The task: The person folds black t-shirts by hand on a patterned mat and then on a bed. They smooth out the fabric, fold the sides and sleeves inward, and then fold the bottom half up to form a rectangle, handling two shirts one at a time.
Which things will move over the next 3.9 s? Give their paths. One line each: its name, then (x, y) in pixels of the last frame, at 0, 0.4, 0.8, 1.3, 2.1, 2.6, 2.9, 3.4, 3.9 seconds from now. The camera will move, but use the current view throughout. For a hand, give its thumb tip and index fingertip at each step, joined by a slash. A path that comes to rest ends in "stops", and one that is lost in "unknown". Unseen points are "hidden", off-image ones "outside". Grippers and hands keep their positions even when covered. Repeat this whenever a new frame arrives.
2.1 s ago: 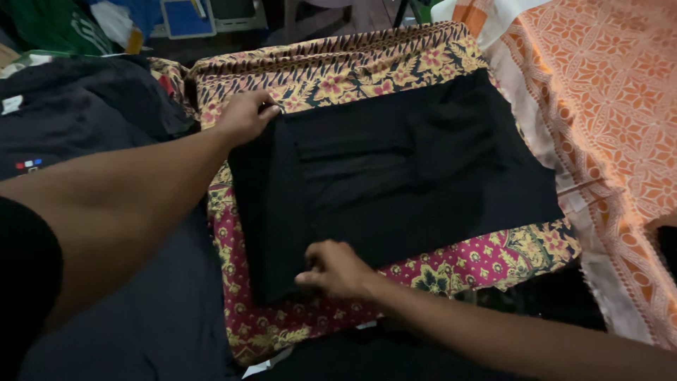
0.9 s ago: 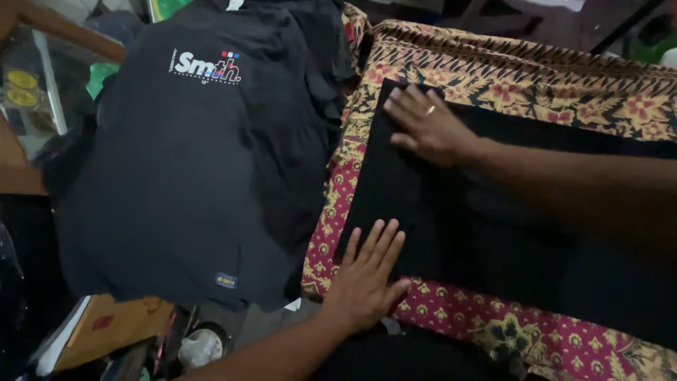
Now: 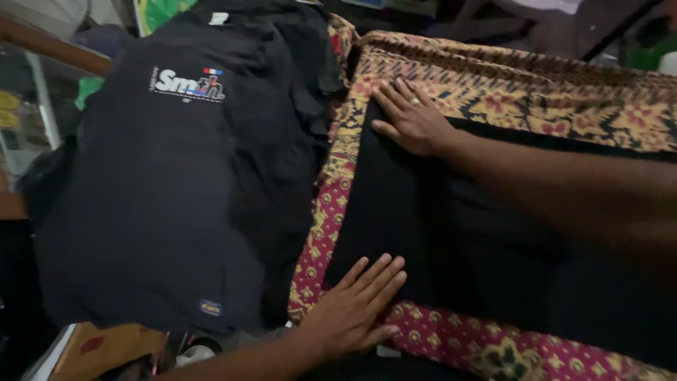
black t-shirt with LEAF print: (508, 222) (509, 218) (510, 237) (524, 220) (525, 232) (546, 237) (532, 234) (557, 243) (553, 248)
left hand: (398, 329)/(401, 271) (395, 293)/(393, 246) (398, 300)/(396, 249) (427, 154)/(424, 117) (432, 159)/(431, 123) (444, 240)/(431, 196) (431, 262)/(420, 218) (444, 323)/(440, 269) (528, 342)/(539, 297)
right hand: (373, 125)/(374, 89) (352, 206)/(344, 166) (382, 116)/(397, 78) (568, 184)/(602, 161) (491, 154)/(517, 128) (604, 245)/(637, 209) (654, 235)/outside (616, 321)/(647, 283) (559, 364)/(575, 312)

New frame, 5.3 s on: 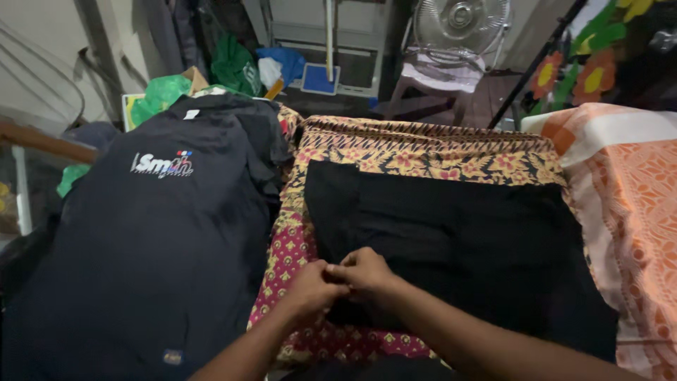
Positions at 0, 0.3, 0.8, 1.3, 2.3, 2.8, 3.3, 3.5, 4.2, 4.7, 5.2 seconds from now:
black t-shirt with LEAF print: (457, 256) (448, 248) (458, 240) (469, 241) (556, 263) (561, 263) (556, 254) (478, 260) (426, 258) (426, 256) (421, 253)
left hand: (346, 290)/(338, 279) (310, 210)/(322, 170) (303, 178)/(325, 169) (338, 158)/(348, 152) (598, 188)/(608, 165) (606, 204)/(586, 191) (507, 187)/(495, 172) (413, 192)/(397, 186) (335, 285)/(328, 279) (334, 294)/(325, 290) (332, 286)/(326, 292)
right hand: (325, 266)/(340, 277) (339, 270)/(348, 260) (362, 276)/(367, 269) (375, 279)/(374, 275) (662, 343)/outside (649, 332)/(648, 336) outside (591, 212)/(577, 203) (494, 309)/(515, 319) (517, 313)/(523, 324) (518, 317)/(511, 325)

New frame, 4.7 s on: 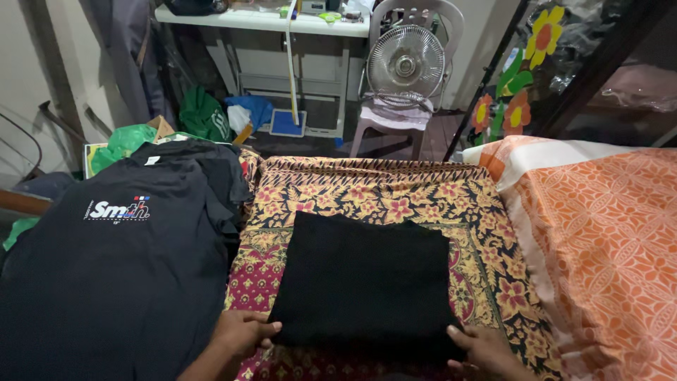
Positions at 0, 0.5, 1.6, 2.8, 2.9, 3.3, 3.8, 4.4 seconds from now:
black t-shirt with LEAF print: (365, 284) (363, 281) (360, 291) (366, 263) (366, 264) (362, 270) (365, 270) (358, 288)
left hand: (276, 328)/(269, 325) (276, 321)/(272, 327) (284, 296)/(270, 280) (343, 233)/(340, 209) (324, 221)/(322, 198) (354, 252)/(354, 227) (351, 283)/(347, 254) (339, 338)/(338, 300)
right hand: (450, 331)/(457, 342) (454, 336)/(450, 344) (446, 317)/(450, 321) (359, 247)/(363, 220) (381, 234)/(388, 208) (366, 250)/(369, 223) (358, 290)/(366, 255) (338, 357)/(342, 313)

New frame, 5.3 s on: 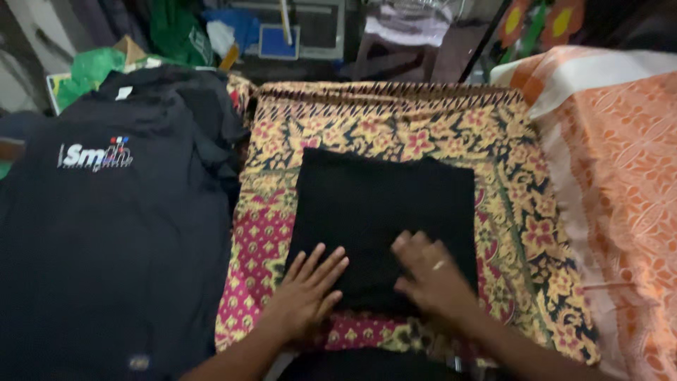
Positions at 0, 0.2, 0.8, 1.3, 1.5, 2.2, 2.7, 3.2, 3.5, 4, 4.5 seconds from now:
black t-shirt with LEAF print: (383, 233) (375, 235) (376, 232) (384, 223) (381, 217) (385, 232) (384, 234) (381, 235) (387, 236) (386, 230) (385, 228)
left hand: (342, 296)/(346, 259) (335, 298)/(337, 262) (346, 303)/(342, 265) (353, 166)/(347, 140) (363, 185)/(358, 158) (364, 267)/(363, 235) (365, 301)/(363, 263) (366, 286)/(358, 249) (330, 276)/(320, 240) (363, 237)/(356, 206) (361, 186)/(356, 157)
right hand: (401, 287)/(398, 248) (415, 224)/(429, 189) (312, 171)/(317, 140) (420, 168)/(443, 143) (394, 194)/(406, 163) (403, 259)/(410, 220) (390, 298)/(394, 257) (385, 281)/(396, 240) (430, 278)/(438, 243) (391, 256)/(392, 226) (382, 216)/(383, 184)

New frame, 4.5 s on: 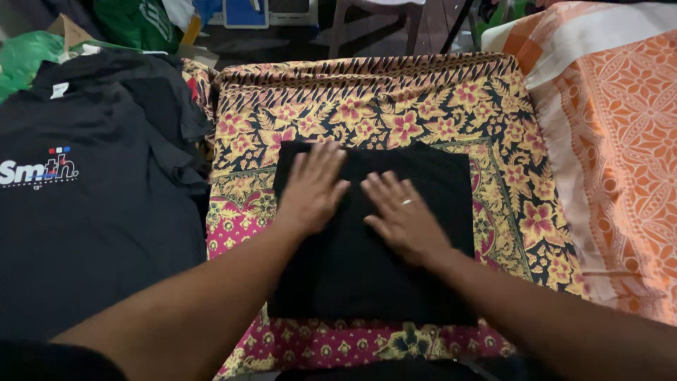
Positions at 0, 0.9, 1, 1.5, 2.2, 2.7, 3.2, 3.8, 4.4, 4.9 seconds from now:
black t-shirt with LEAF print: (373, 231) (372, 227) (373, 227) (381, 240) (525, 229) (436, 215) (387, 227) (376, 270) (373, 259) (372, 257)
left hand: (345, 183)/(338, 148) (288, 141)/(291, 146) (286, 144)/(283, 144) (440, 180)/(396, 170) (673, 283)/(517, 159) (409, 221)/(402, 204) (331, 297)/(301, 276) (283, 275)/(262, 255) (291, 172)/(286, 170) (286, 194)/(278, 183)
right hand: (369, 218)/(370, 180) (465, 167)/(471, 171) (465, 167)/(470, 173) (451, 182)/(453, 171) (592, 106)/(619, 94) (324, 157)/(341, 132) (485, 242)/(492, 242) (477, 258)/(478, 263) (453, 171)/(460, 169) (445, 160)/(446, 170)

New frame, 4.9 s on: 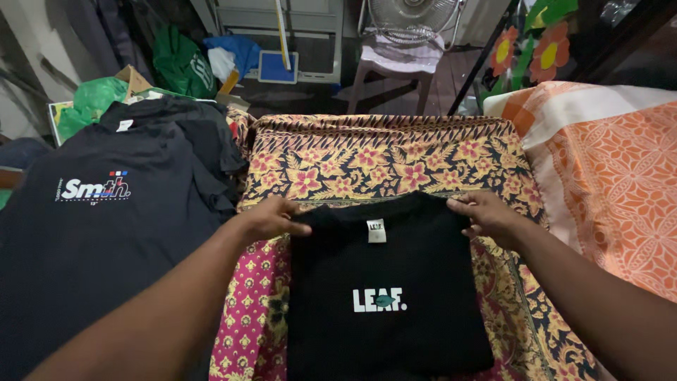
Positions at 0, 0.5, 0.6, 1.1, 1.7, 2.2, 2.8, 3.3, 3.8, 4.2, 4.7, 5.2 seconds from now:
left hand: (309, 225)/(301, 215) (298, 221)/(286, 202) (296, 224)/(285, 209) (301, 312)/(291, 309) (286, 328)/(280, 319) (303, 298)/(296, 289) (308, 330)/(300, 335) (298, 335)/(288, 333) (294, 345)/(288, 350) (299, 358)/(287, 350) (296, 365)/(276, 370) (292, 375)/(284, 366)
right hand: (451, 204)/(452, 213) (451, 224)/(449, 207) (459, 224)/(458, 209) (465, 293)/(482, 296) (471, 328)/(493, 338) (473, 307)/(473, 309) (468, 318)/(488, 327) (475, 314)/(499, 337) (466, 276)/(466, 275) (469, 301)/(490, 314) (467, 340)/(491, 350) (477, 350)/(497, 351)

